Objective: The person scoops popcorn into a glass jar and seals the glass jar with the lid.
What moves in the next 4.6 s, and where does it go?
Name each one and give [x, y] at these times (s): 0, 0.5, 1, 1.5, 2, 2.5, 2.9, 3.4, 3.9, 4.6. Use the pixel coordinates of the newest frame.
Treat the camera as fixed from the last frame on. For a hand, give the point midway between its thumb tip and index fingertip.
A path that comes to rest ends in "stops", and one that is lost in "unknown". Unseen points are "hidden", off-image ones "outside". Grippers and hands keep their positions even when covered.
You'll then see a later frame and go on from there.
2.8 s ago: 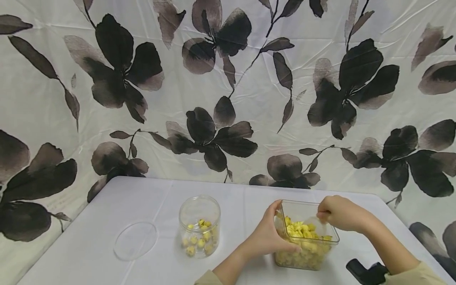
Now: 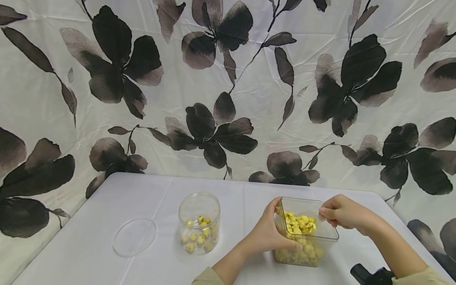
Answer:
translucent plastic scoop: [307, 223] [309, 220] [304, 223] [305, 221] [307, 219] [302, 220] [304, 219] [308, 221] [307, 219] [305, 213]

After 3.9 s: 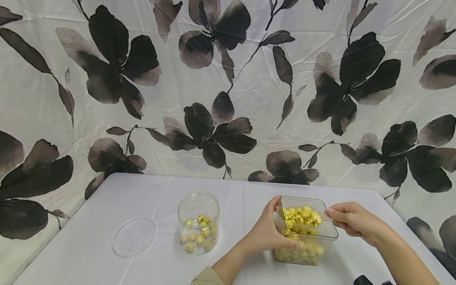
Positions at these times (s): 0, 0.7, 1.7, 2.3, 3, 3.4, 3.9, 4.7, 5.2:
translucent plastic scoop: [306, 218] [304, 213] [308, 217] [305, 212] [310, 214] [313, 213] [313, 210] [315, 205] [317, 203]
scoopful of yellow popcorn: [302, 215] [301, 210] [305, 214] [301, 209] [306, 212] [309, 210] [309, 207] [311, 202] [313, 200]
right hand: [315, 214] [315, 209] [321, 213] [316, 209] [325, 213] [328, 213] [329, 210] [332, 206] [335, 203]

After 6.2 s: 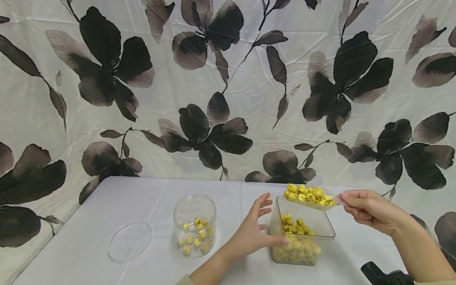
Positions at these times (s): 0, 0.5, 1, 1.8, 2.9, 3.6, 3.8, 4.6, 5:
translucent plastic scoop: [312, 198] [309, 195] [303, 191] [286, 186] [245, 191] [219, 202] [216, 205] [206, 206] [211, 203]
scoopful of yellow popcorn: [309, 195] [306, 191] [299, 188] [282, 185] [242, 189] [216, 201] [212, 205] [198, 211] hidden
left hand: [270, 211] [258, 204] [240, 201] [201, 192] [178, 210] [183, 213] stops
right hand: [330, 199] [327, 196] [320, 193] [301, 186] [262, 187] [235, 194] [232, 195] [221, 193] [224, 192]

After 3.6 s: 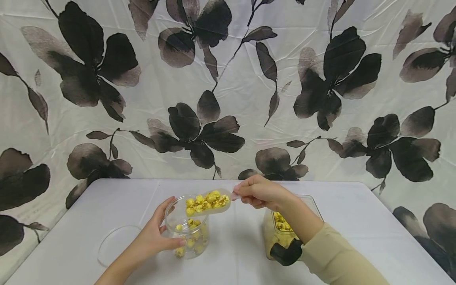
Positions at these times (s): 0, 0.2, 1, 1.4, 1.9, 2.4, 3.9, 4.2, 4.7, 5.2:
translucent plastic scoop: [211, 203] [208, 205] [197, 207] [202, 204] [207, 202] [210, 202] [238, 191] [248, 191] [267, 188] [293, 184]
scoopful of yellow popcorn: [207, 202] [204, 205] [190, 212] hidden hidden hidden hidden hidden hidden hidden
right hand: [227, 194] [224, 195] [213, 193] [216, 192] [221, 192] [226, 193] [256, 185] [264, 186] [284, 186] [310, 184]

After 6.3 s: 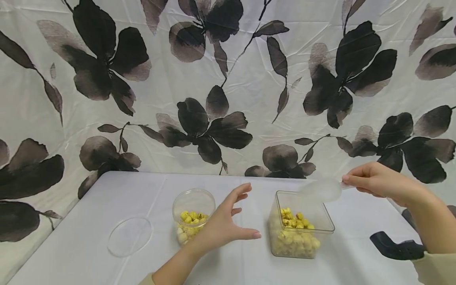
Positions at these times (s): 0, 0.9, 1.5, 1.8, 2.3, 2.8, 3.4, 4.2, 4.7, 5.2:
translucent plastic scoop: [321, 192] [307, 213] [303, 216] [304, 217] [305, 217] [304, 217] [303, 215] [302, 216] stops
left hand: [248, 205] [278, 207] [280, 208] stops
right hand: [333, 183] [305, 206] [296, 206] [297, 208] [300, 206] [300, 205] [297, 204] stops

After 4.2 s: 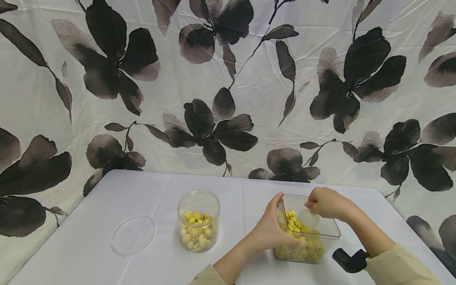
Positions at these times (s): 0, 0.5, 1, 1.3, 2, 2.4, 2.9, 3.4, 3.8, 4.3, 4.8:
right hand: [300, 209] [302, 213] [302, 210] [307, 209] [305, 209] [308, 209] [309, 211] [308, 214] [307, 217] stops

